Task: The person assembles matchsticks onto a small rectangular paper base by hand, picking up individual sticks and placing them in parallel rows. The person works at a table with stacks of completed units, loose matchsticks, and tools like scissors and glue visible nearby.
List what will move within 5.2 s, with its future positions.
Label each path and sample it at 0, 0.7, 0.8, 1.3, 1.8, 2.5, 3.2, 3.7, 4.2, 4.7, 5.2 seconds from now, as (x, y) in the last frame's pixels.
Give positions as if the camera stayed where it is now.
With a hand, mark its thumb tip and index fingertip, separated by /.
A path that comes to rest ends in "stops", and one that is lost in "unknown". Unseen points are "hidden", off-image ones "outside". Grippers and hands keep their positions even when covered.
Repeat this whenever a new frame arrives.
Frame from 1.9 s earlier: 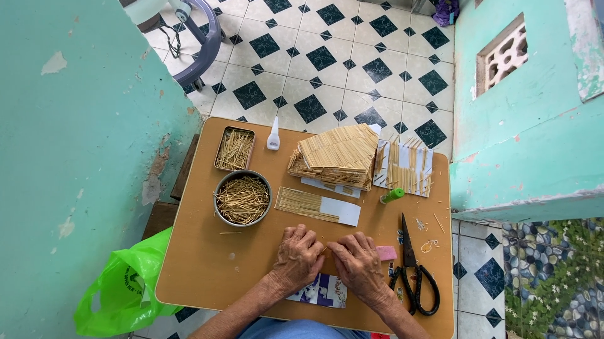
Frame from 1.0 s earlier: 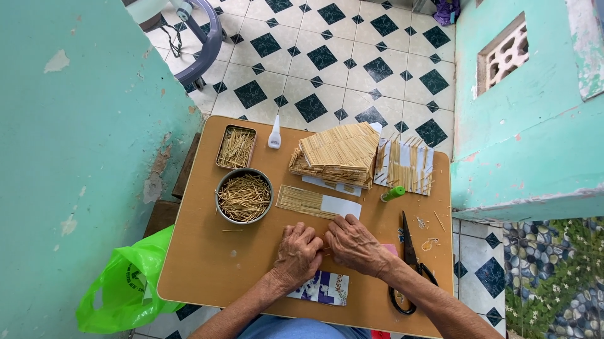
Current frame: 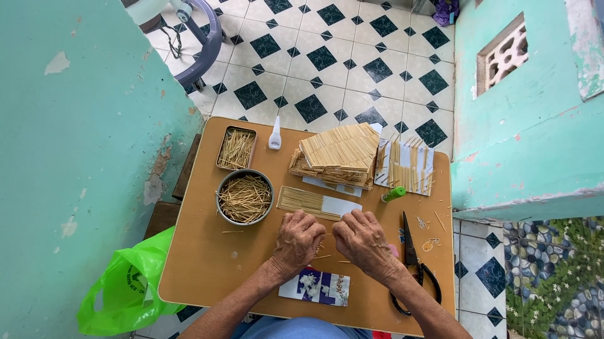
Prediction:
matchstick: (328, 234) (328, 212) stops
left hand: (325, 232)/(322, 230) (316, 217)/(319, 213) (315, 216)/(318, 212) (316, 212)/(317, 214) (315, 213)/(322, 213) (318, 212)/(322, 216) (318, 213)/(321, 215) (307, 219)/(321, 205) (314, 227)/(328, 210) (311, 227)/(324, 202) (308, 224)/(319, 199)
right hand: (337, 229)/(339, 231) (342, 211)/(342, 209) (341, 211)/(341, 209) (341, 214)/(340, 211) (340, 215)/(339, 212) (343, 215)/(341, 214) (338, 219)/(332, 211) (341, 222)/(333, 208) (341, 223)/(334, 209) (339, 222)/(337, 208) (337, 219)/(332, 208)

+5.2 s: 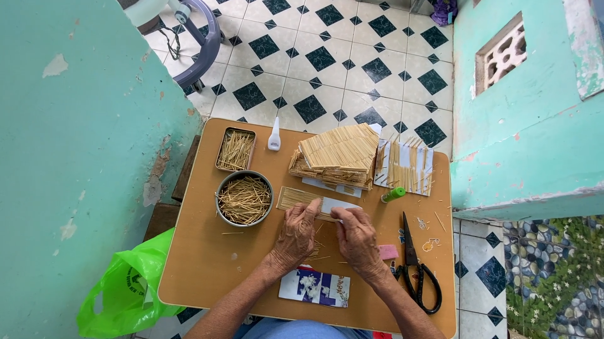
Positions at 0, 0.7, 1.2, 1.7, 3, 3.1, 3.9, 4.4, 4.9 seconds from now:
matchstick: hidden hidden hidden hidden hidden hidden (315, 232) (317, 215) (331, 213)
left hand: (309, 225)/(320, 200) (313, 226)/(321, 199) (309, 227)/(321, 198) (310, 228)/(319, 196) (317, 231)/(337, 206) (318, 231)/(338, 206) (306, 218)/(320, 209) (300, 217)/(312, 211) (315, 218)/(321, 212)
right hand: (338, 220)/(333, 209) (326, 223)/(324, 204) (332, 227)/(325, 206) (322, 228)/(317, 207) (342, 232)/(336, 215) (343, 232)/(336, 215) (321, 227)/(321, 227) (323, 228)/(329, 230) (344, 209)/(341, 207)

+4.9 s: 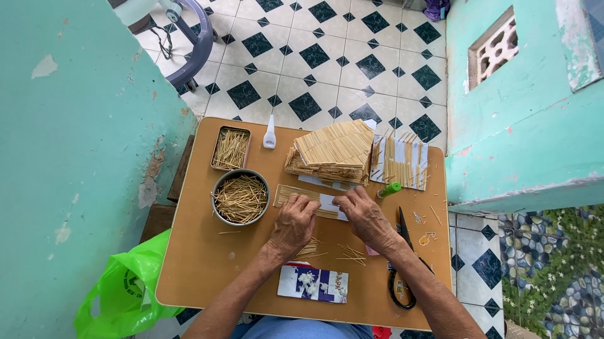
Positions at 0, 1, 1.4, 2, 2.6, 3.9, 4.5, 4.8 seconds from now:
left hand: (312, 215)/(318, 209) (310, 213)/(312, 215) (310, 212)/(314, 214) (307, 214)/(319, 197) (313, 222)/(326, 204) (314, 228)/(327, 202) (311, 227)/(322, 198) (305, 219)/(315, 194)
right hand: (341, 206)/(338, 203) (334, 208)/(327, 209) (334, 208)/(325, 210) (333, 207)/(328, 204) (339, 213)/(336, 203) (339, 218)/(335, 204) stops

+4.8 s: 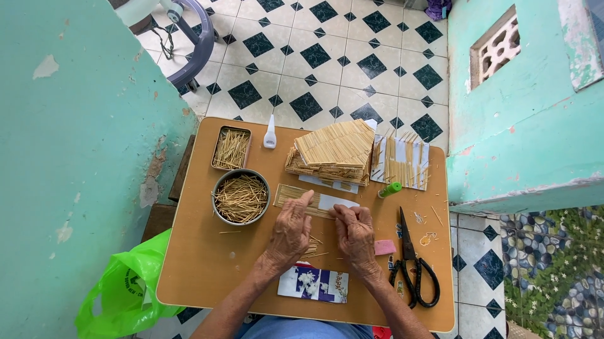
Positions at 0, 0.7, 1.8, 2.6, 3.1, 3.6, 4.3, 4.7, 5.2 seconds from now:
matchstick: hidden (310, 247) (303, 269) (317, 282) (322, 285) (329, 284) (336, 241) (324, 209) (320, 208)
left hand: (306, 219)/(315, 194) (300, 250)/(298, 248) (288, 274)/(287, 266) (287, 272)/(287, 267) (287, 271)/(287, 267) (287, 271)/(287, 266) (282, 245)/(301, 233) (305, 221)/(317, 205) (306, 220)/(317, 204)
right hand: (340, 219)/(335, 206) (323, 250)/(322, 243) (323, 279)/(319, 270) (327, 288)/(329, 281) (330, 283)/(333, 282) (342, 279)/(333, 280) (353, 243)/(340, 238) (347, 219)/(331, 209) (342, 213)/(324, 207)

